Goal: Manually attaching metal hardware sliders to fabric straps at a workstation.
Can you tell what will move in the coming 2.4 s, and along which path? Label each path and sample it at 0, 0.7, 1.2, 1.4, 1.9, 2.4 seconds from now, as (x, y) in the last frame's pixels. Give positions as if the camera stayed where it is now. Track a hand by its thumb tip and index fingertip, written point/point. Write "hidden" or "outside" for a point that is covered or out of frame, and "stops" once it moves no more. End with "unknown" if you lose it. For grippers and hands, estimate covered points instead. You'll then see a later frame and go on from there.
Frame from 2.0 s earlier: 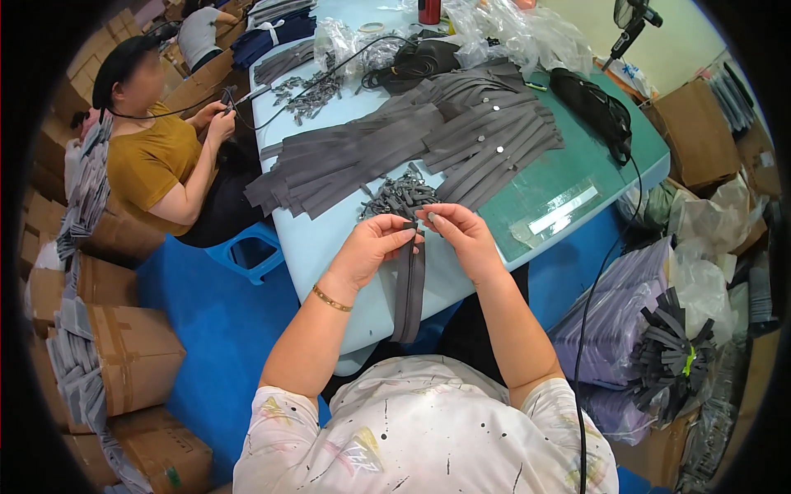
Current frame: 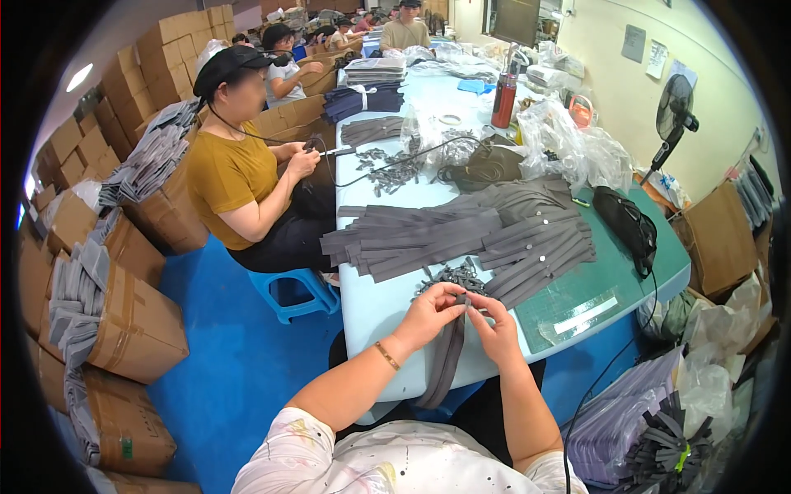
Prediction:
dark gray zipper strap: (447, 354) (442, 338) (445, 344) (443, 345) (440, 349) (435, 352)
small metal zipper slider: (462, 299) (418, 268) (436, 270) (440, 275) (442, 285) (444, 297)
left hand: (462, 310)/(464, 294) (423, 272)/(423, 259) (431, 276)/(434, 266) (431, 277)/(435, 267) (434, 284)/(440, 278) (440, 296)/(446, 293)
right hand: (471, 310)/(473, 293) (466, 299)/(469, 292) (457, 282)/(455, 278) (452, 284)/(450, 283) (447, 291)/(447, 293) (450, 301)/(451, 302)

